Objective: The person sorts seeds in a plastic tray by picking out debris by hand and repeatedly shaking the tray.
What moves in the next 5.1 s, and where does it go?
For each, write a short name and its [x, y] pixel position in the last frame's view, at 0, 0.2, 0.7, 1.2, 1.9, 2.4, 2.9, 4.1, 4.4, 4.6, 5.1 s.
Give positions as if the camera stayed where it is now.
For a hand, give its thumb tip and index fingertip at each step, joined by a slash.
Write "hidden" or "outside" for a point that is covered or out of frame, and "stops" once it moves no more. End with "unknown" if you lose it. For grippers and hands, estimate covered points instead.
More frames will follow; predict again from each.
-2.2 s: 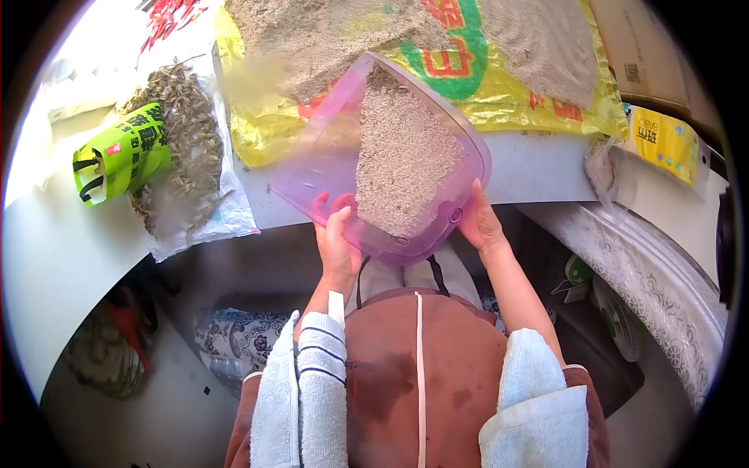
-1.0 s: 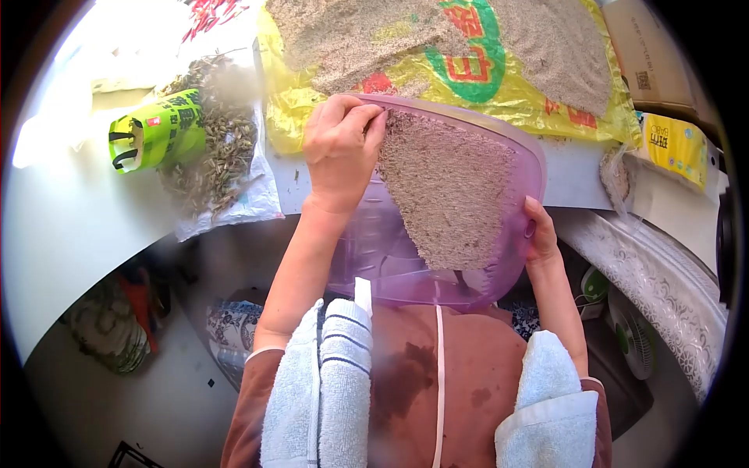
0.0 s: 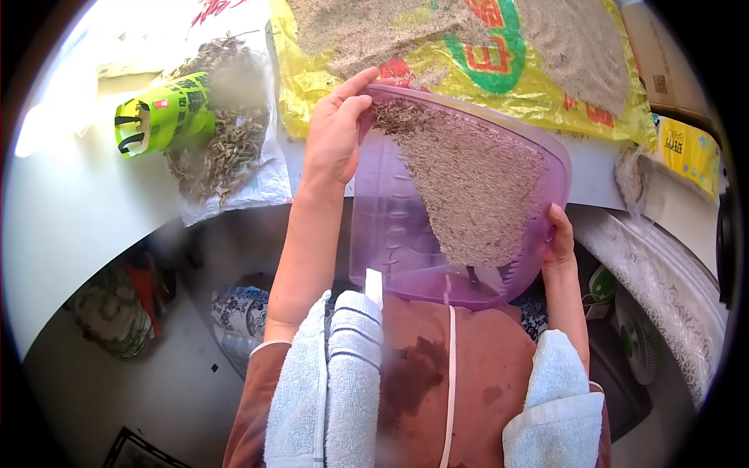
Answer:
translucent purple plastic tray of seeds: [456, 197] [458, 199] [455, 206] [454, 209] [469, 212] [473, 211] [475, 214] [485, 229] [480, 220] stops
left hand: [372, 97]/[378, 71] [371, 100]/[377, 75] [361, 111]/[374, 82] [369, 113]/[380, 87] [401, 107]/[412, 91] [382, 107]/[402, 86] [408, 109]/[413, 86] [404, 117]/[421, 102] [411, 137]/[418, 117] [435, 154]/[427, 123] [458, 158]/[441, 120]

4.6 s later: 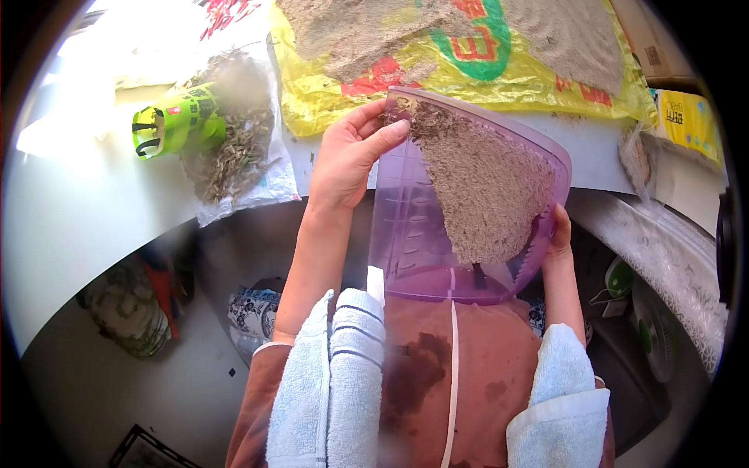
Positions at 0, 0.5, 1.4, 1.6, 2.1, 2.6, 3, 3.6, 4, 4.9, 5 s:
translucent purple plastic tray of seeds: [466, 197] [471, 199] [472, 199] [473, 199] [475, 199] [481, 211] [485, 236] [470, 296] [483, 309] [507, 333] [506, 336]
left hand: [401, 127]/[396, 103] [427, 130]/[410, 99] [384, 131]/[397, 109] [402, 136]/[404, 111] [387, 142]/[399, 121] [394, 164]/[402, 137] [410, 213]/[412, 178] [389, 290]/[400, 276] [417, 339]/[422, 321] [455, 335]/[443, 317] [478, 350]/[475, 325]
right hand: [557, 207]/[531, 189] [562, 212]/[537, 192] [563, 211]/[537, 190] [564, 212]/[539, 190] [563, 213]/[539, 191] [568, 218]/[543, 196] [568, 237]/[546, 215] [540, 324]/[526, 298] unknown

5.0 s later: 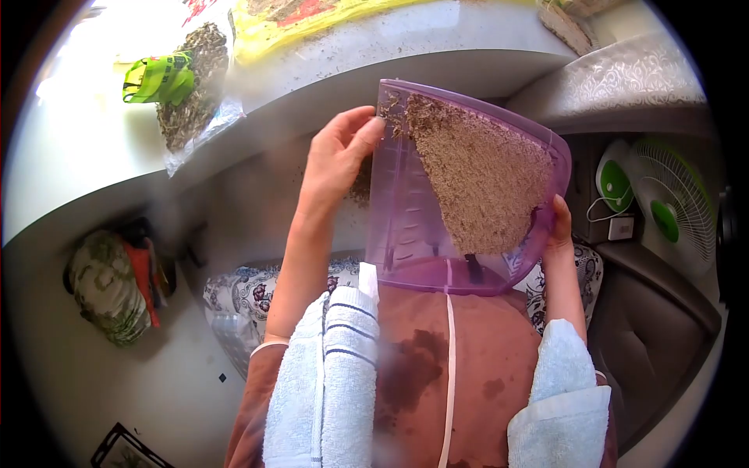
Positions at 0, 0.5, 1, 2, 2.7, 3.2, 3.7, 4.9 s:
translucent purple plastic tray of seeds: [462, 190] [462, 196] [461, 193] [420, 123] [347, 149] [349, 155] [379, 142] [384, 146]
left hand: [378, 123]/[374, 110] [401, 167]/[397, 149] [343, 136]/[309, 109] [369, 194]/[356, 157] [290, 169]/[297, 150] [288, 160]/[302, 147] [319, 143]/[322, 132] [329, 143]/[333, 134]
right hand: [556, 198]/[529, 177] [554, 203]/[528, 181] [552, 199]/[524, 180] [530, 183]/[503, 158] [416, 147]/[423, 94] [412, 141]/[423, 104] [448, 119]/[445, 94] [448, 131]/[447, 106]

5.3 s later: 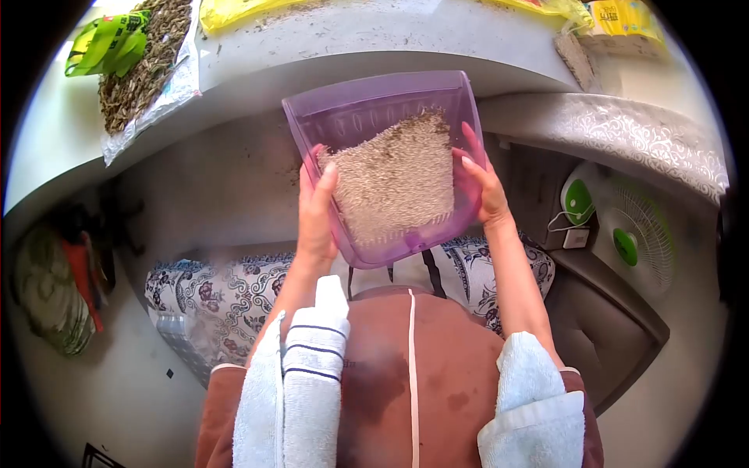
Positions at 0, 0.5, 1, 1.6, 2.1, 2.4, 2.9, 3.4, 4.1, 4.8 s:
translucent purple plastic tray of seeds: [389, 166] [390, 172] [389, 176] [333, 175] [320, 102] [358, 36] outside outside outside outside
left hand: [328, 167]/[324, 148] [335, 178]/[325, 158] [332, 180]/[324, 163] [251, 166]/[274, 152] [238, 92]/[268, 83] [278, 48]/[291, 39] [281, 16]/[289, 15] outside unknown
right hand: [464, 163]/[460, 130] [465, 166]/[457, 130] [462, 167]/[457, 135] [396, 185]/[417, 140] [389, 96]/[411, 66] [438, 34]/[442, 14] outside outside outside outside

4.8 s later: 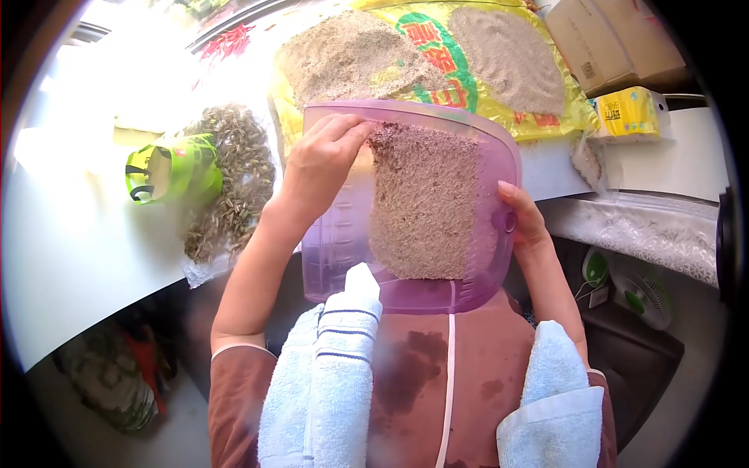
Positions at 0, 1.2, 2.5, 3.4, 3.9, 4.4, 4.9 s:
translucent purple plastic tray of seeds: [410, 206] [410, 227] [404, 235] [400, 244] [400, 254] stops
left hand: [359, 143]/[367, 127] [381, 173]/[383, 162] [340, 211]/[341, 200] [330, 228]/[278, 210] [295, 295]/[280, 291] [297, 291]/[278, 291] [317, 241]/[272, 229]
right hand: [503, 183]/[476, 164] [494, 202]/[471, 181] [491, 207]/[468, 189] [479, 205]/[453, 185] [456, 192]/[434, 187] [456, 192]/[431, 182] [459, 198]/[433, 185]

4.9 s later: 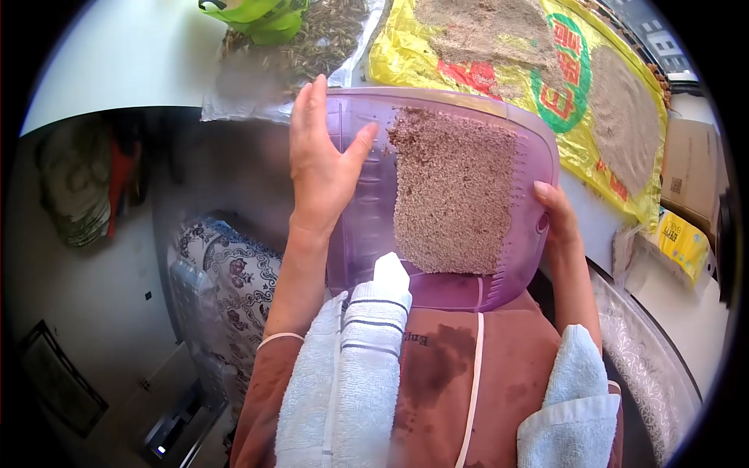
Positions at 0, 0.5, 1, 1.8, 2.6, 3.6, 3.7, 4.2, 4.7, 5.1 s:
translucent purple plastic tray of seeds: [438, 199] [436, 199] [452, 173] [476, 306] [420, 385] [414, 404] [419, 414] [415, 424] [387, 415] [378, 387]
left hand: [368, 126]/[329, 84] [393, 133]/[393, 124] [288, 106]/[285, 110] [401, 283]/[413, 248] [325, 336]/[356, 296] [348, 369]/[376, 340] [346, 383]/[374, 352] [350, 393]/[390, 371] [343, 378]/[376, 347] [358, 354]/[386, 336]
right hand: [540, 186]/[513, 157] [541, 198]/[517, 158] [557, 215]/[534, 184] [549, 323]/[550, 279] [465, 430]/[493, 404] [455, 438]/[473, 417] [451, 448]/[472, 428] [443, 457]/[467, 440] [419, 454]/[440, 434] [414, 421]/[429, 403]

